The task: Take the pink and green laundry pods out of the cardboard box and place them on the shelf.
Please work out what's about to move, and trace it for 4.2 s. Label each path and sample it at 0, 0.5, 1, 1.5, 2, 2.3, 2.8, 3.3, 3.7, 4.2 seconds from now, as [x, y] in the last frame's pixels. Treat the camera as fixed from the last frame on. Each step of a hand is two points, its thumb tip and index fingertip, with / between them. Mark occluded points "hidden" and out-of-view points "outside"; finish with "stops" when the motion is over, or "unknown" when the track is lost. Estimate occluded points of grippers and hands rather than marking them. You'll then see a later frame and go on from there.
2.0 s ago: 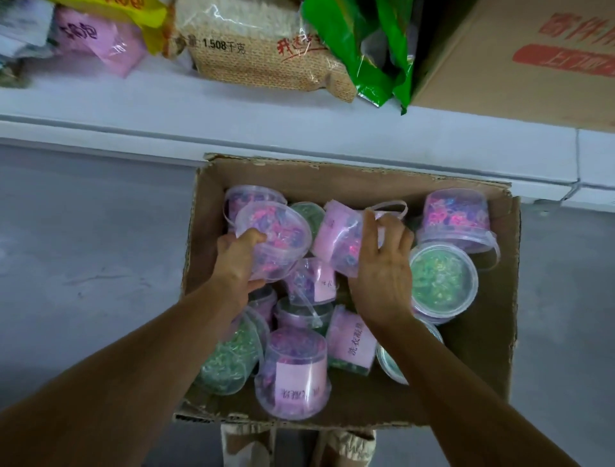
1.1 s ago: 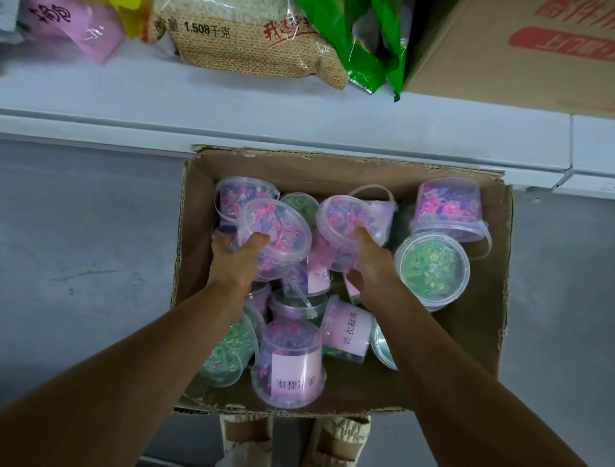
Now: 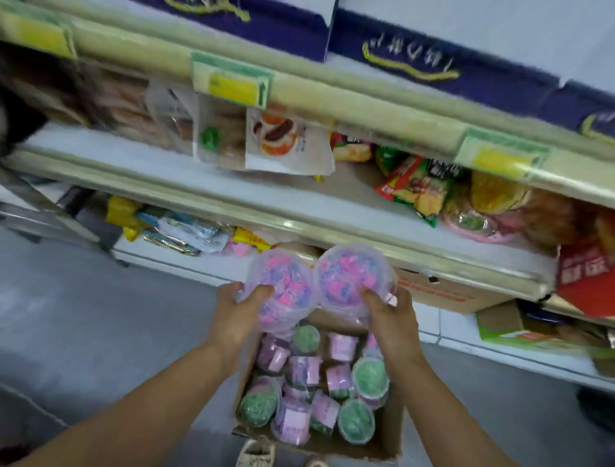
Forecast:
tub of pink laundry pods: [281, 289] outside hidden hidden hidden hidden hidden hidden hidden hidden
tub of pink laundry pods: [353, 280] [427, 69] hidden hidden hidden hidden hidden hidden hidden hidden
left hand: [278, 283]/[251, 282] outside/[111, 47] unknown
right hand: [359, 282]/[382, 277] [505, 35]/[510, 49] unknown

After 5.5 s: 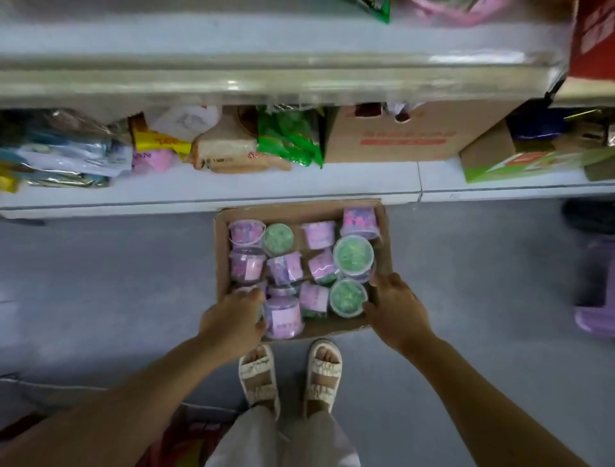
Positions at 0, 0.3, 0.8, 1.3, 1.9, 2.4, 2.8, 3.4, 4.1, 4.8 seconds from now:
tub of pink laundry pods: [283, 317] [283, 317] [283, 317] [290, 307] [276, 276] [267, 271] [253, 242] hidden hidden hidden
tub of green laundry pods: [313, 299] [313, 299] [313, 299] [312, 301] [306, 298] [308, 297] [320, 255] hidden hidden hidden
left hand: [267, 311]/[265, 288] [286, 326]/[282, 302] [296, 335]/[296, 306] [291, 324]/[296, 293] [270, 271]/[255, 265] [258, 263]/[247, 267] [237, 232]/[231, 241] unknown
right hand: [362, 299]/[364, 280] [339, 306]/[343, 289] [328, 310]/[333, 291] [322, 309]/[328, 287] [296, 301]/[320, 287] [305, 292]/[331, 282] [332, 244]/[340, 247] unknown

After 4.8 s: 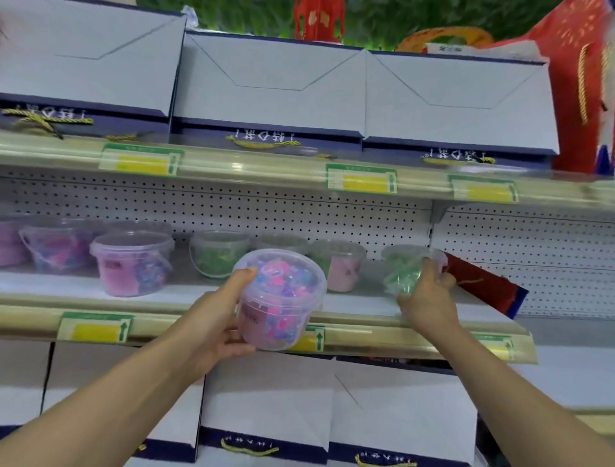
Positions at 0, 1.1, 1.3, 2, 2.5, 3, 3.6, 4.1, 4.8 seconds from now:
tub of pink laundry pods: [279, 298] [267, 294] [253, 296] [111, 230] [131, 217] stops
tub of green laundry pods: [412, 271] [393, 270] [398, 271] stops
left hand: [259, 267]/[261, 286] [247, 264]/[251, 283] [232, 266]/[235, 283] [83, 251]/[85, 232] [104, 236]/[95, 193] [91, 262]/[89, 214] outside outside outside
right hand: [402, 297]/[426, 262] [382, 283]/[419, 252] [333, 286]/[350, 234] [86, 242]/[154, 204] [128, 235]/[169, 199] [127, 284]/[147, 229] outside outside outside

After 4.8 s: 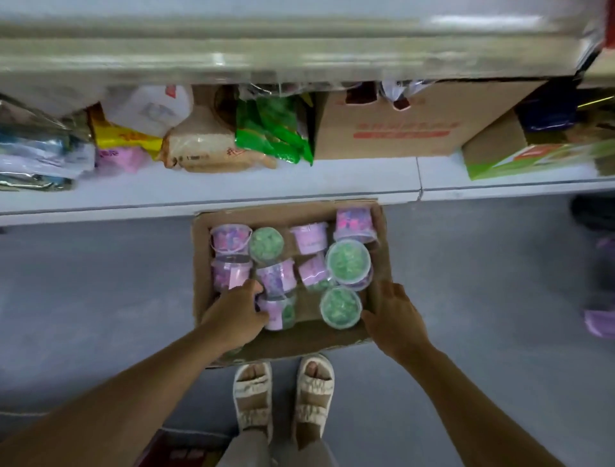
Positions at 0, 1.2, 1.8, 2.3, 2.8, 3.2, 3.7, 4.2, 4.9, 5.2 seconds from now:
tub of green laundry pods: [348, 262] [357, 265] [370, 256] [417, 221] hidden hidden hidden hidden hidden hidden
tub of green laundry pods: [315, 272] [320, 276] [318, 267] [310, 243] hidden hidden hidden hidden hidden hidden
left hand: [267, 311]/[265, 298] [332, 264]/[317, 262] [318, 260]/[299, 259] [300, 235]/[284, 237] unknown
right hand: [362, 308]/[374, 279] [364, 266]/[375, 271] [385, 256]/[388, 252] [452, 226]/[446, 221] unknown

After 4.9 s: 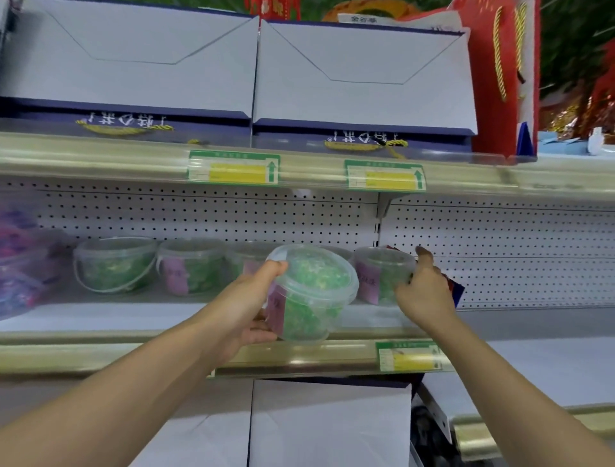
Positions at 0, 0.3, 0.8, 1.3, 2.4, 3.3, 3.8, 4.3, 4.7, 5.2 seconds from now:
tub of green laundry pods: [384, 276] [382, 269] [379, 256] stops
tub of green laundry pods: [310, 292] [366, 294] [399, 297] [390, 291] [403, 290] stops
left hand: [288, 266]/[281, 280] [340, 261]/[341, 288] [371, 307]/[363, 279] [350, 301]/[336, 263] outside outside outside outside outside outside
right hand: [396, 280]/[410, 252] [372, 320]/[386, 257] [397, 293]/[422, 268] [383, 291]/[414, 269] outside outside outside outside outside outside

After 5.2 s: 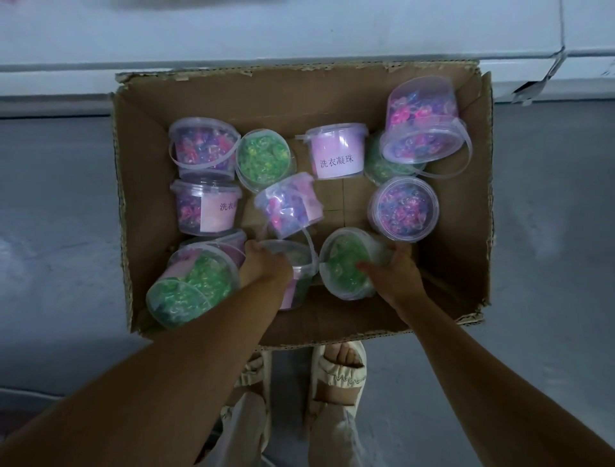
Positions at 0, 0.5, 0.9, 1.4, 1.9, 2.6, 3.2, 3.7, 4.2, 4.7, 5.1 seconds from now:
tub of green laundry pods: [353, 263] [413, 234] hidden hidden hidden hidden hidden hidden hidden hidden hidden
tub of green laundry pods: [291, 273] [299, 229] hidden hidden hidden hidden hidden hidden hidden hidden hidden
left hand: [274, 250]/[262, 247] [280, 233]/[256, 220] unknown
right hand: [355, 261]/[388, 241] [427, 224]/[437, 233] unknown

